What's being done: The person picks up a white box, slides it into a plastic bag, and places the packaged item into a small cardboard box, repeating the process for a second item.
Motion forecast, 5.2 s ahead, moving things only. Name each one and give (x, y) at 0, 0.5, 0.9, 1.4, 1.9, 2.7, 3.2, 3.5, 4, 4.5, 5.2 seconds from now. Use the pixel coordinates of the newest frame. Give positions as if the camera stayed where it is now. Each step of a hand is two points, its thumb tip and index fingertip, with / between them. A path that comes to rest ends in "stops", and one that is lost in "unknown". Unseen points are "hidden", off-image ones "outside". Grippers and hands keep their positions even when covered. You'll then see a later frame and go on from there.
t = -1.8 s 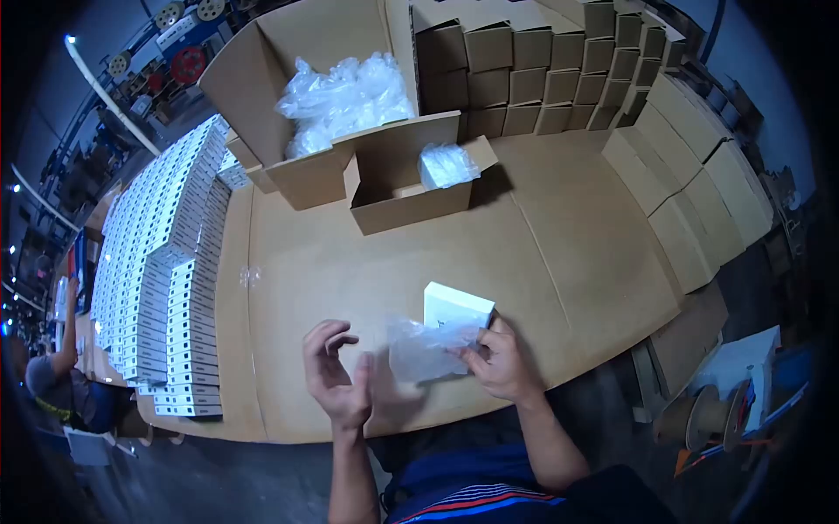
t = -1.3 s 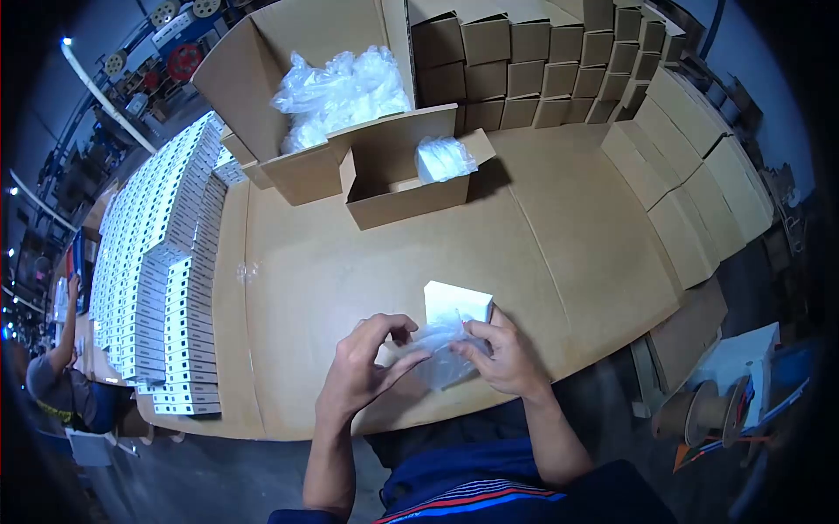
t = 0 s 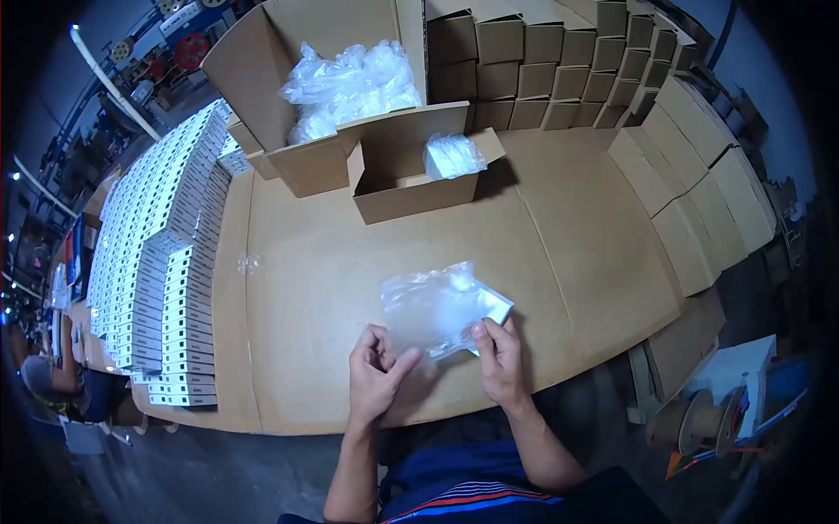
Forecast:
white square box with logo: (477, 316) (510, 279) (439, 306) (427, 309) (416, 308) (430, 337) (437, 334) (434, 331) (433, 336) (431, 340) (435, 241)
clear plastic bag: (429, 310) (432, 337) (439, 352) (439, 362) (425, 347) (430, 333) (437, 330) (434, 329) (427, 329) (431, 340) (435, 241)
left hand: (419, 348)/(402, 337) (436, 355)/(418, 331) (445, 355)/(428, 327) (420, 344)/(420, 322) (388, 329)/(404, 318) (400, 330)/(398, 298) (409, 329)/(421, 319) (395, 320)/(411, 319) (397, 324)/(396, 301) (428, 349)/(422, 334) (398, 277)/(378, 239)
right hand: (475, 327)/(468, 329) (527, 293)/(544, 249) (469, 317)/(458, 311) (467, 325)/(443, 299) (453, 315)/(456, 309) (464, 311)/(466, 312) (473, 312)/(484, 307) (464, 326)/(455, 318) (449, 343)/(454, 323) (445, 347)/(443, 323) (458, 256)/(462, 237)

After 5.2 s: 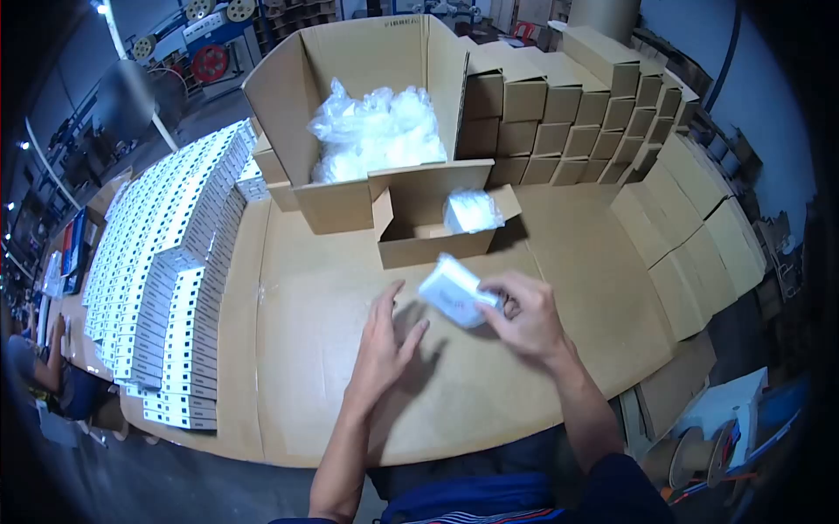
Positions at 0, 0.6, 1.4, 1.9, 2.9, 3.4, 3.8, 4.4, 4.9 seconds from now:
white square box with logo: (459, 292) (452, 205) (446, 214) stops
clear plastic bag: (459, 292) (452, 205) (448, 212) stops
white square box with logo: hidden hidden hidden hidden (225, 249) (403, 91) (418, 79) (474, 211) (481, 340)
clear plastic bag: hidden hidden hidden hidden hidden hidden (351, 65) (405, 257) (437, 364)
left hand: (421, 323)/(405, 287) (432, 261)/(432, 237) (390, 293)/(383, 255) (177, 267)/(157, 242) (238, 284)/(222, 267) (346, 122)/(350, 109) (338, 66)/(336, 72) (369, 268)/(390, 275) (393, 362)/(401, 368)
right hand: (483, 308)/(487, 291) (455, 219)/(462, 212) (452, 249)/(470, 210) (210, 254)/(179, 221) (230, 249)/(221, 241) (396, 120)/(383, 102) (394, 96)/(404, 76) (459, 236)/(444, 247) (465, 370)/(465, 362)

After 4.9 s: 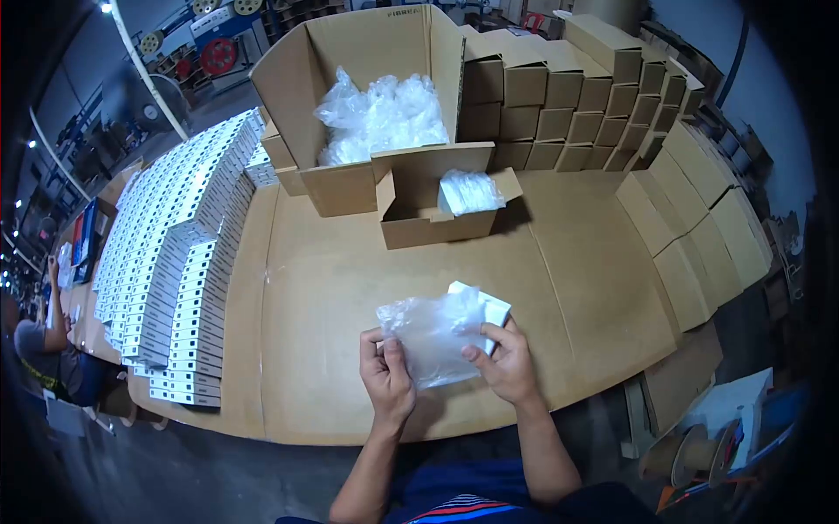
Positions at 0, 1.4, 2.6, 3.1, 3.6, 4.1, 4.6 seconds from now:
white square box with logo: (477, 316) (478, 332) (481, 351) (479, 350) (491, 340) (533, 293) (465, 323)
clear plastic bag: (433, 338) (456, 366) (438, 360) (439, 365) (441, 338) (451, 362) (450, 366)
left hand: (388, 335)/(397, 341) (451, 344)/(446, 341) (430, 319)/(436, 307) (433, 323)/(442, 299) (458, 370)/(446, 337) (455, 383)/(448, 361) (452, 382)/(446, 358)
right hand: (460, 346)/(461, 338) (463, 357)/(467, 350) (472, 375)/(477, 370) (467, 380)/(473, 371) (470, 364)/(478, 356) (543, 315)/(581, 264) (499, 334)/(479, 335)

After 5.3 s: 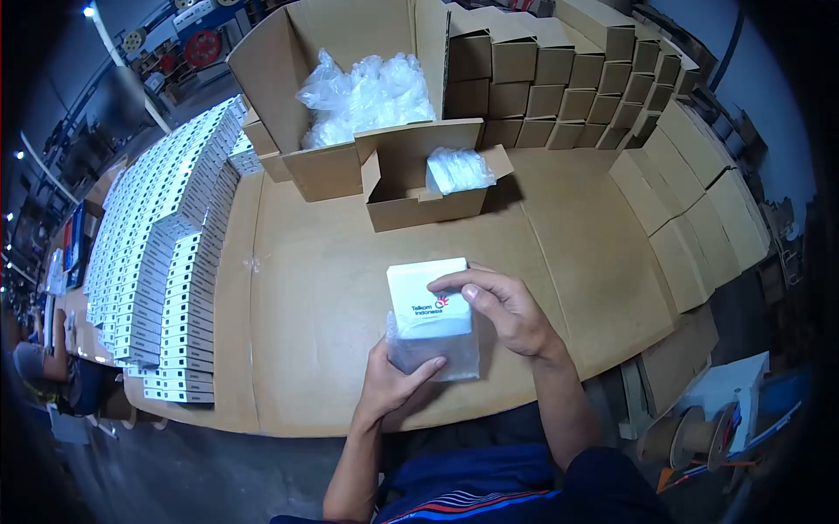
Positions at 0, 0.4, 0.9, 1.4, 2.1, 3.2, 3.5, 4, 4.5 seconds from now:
white square box with logo: (430, 299) (427, 316) (427, 312) (431, 327) (433, 328) (446, 340) (437, 338) (431, 261) (422, 152)
clear plastic bag: (434, 350) (440, 363) (432, 346) (432, 324) (433, 326) (441, 341) (432, 338) (428, 261) (422, 149)
left hand: (442, 359)/(426, 327) (393, 331)/(420, 326) (390, 327)/(412, 315) (385, 321)/(391, 287) (400, 317)/(416, 320) (426, 352)/(416, 321) (422, 349)/(412, 322) (416, 268)/(406, 234) (417, 226)/(413, 197)
right hand: (466, 290)/(435, 288) (452, 309)/(429, 295) (467, 310)/(463, 307) (447, 338)/(452, 304) (481, 309)/(477, 303) (457, 355)/(459, 332) (459, 349)/(456, 329) (462, 278)/(463, 265) (432, 177)/(440, 170)

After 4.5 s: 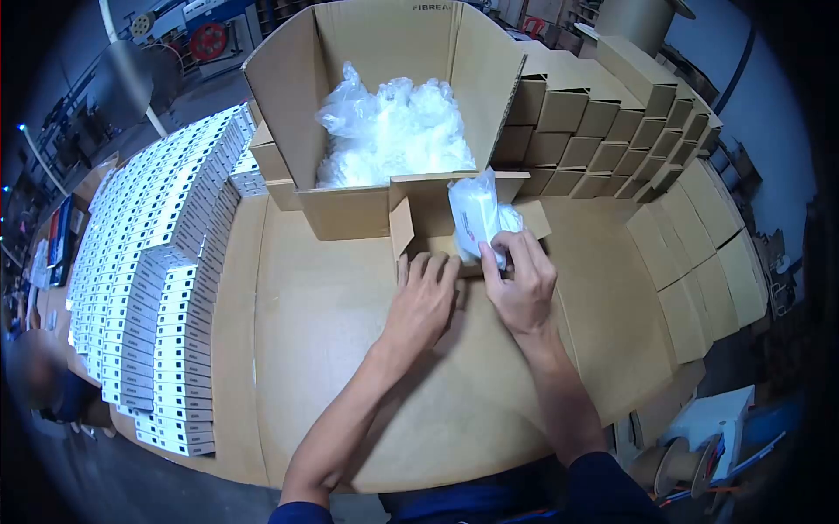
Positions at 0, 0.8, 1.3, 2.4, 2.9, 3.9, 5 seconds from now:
white square box with logo: (475, 217) (456, 234) stops
clear plastic bag: (475, 214) (457, 230) stops
white square box with logo: hidden hidden hidden (166, 272) (226, 251) (440, 91) (514, 386)
clear plastic bag: hidden hidden hidden hidden hidden (372, 76) (480, 410)
left hand: (453, 291)/(453, 261) (447, 313)/(456, 274) (362, 318)/(357, 287) (162, 285)/(156, 266) (240, 290)/(224, 272) (368, 91)/(367, 84) (476, 379)/(466, 387)
right hand: (484, 248)/(496, 244) (462, 240)/(469, 235) (445, 250)/(469, 206) (188, 246)/(163, 214) (235, 255)/(222, 245) (406, 98)/(411, 91) (499, 419)/(505, 407)

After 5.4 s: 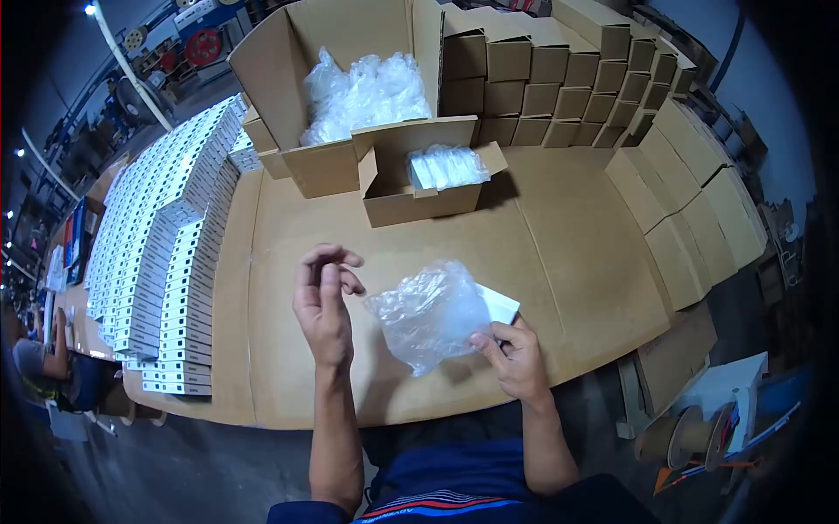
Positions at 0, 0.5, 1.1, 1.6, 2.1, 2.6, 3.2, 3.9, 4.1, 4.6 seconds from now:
white square box with logo: (490, 312) (494, 310) (492, 301) (500, 275) (491, 283) (430, 280) (418, 289) (416, 293) (420, 298) (409, 305)
clear plastic bag: (427, 316) (445, 310) (434, 329) (441, 346) (437, 339) (443, 339) (436, 341) (429, 343) (428, 347) (419, 340)
left hand: (326, 263)/(337, 241) (427, 340)/(425, 329) (437, 352)/(424, 321) (442, 363)/(433, 336) (441, 354)/(428, 327) (444, 347)/(425, 313) unknown
right hand: (470, 339)/(475, 336) (469, 326)/(465, 323) (489, 334)/(491, 310) (507, 286)/(543, 233) (498, 300)/(520, 256) (445, 278)/(424, 272) (452, 264)/(414, 289) (454, 278)/(412, 269) (448, 292)/(417, 266) (452, 315)/(447, 307)

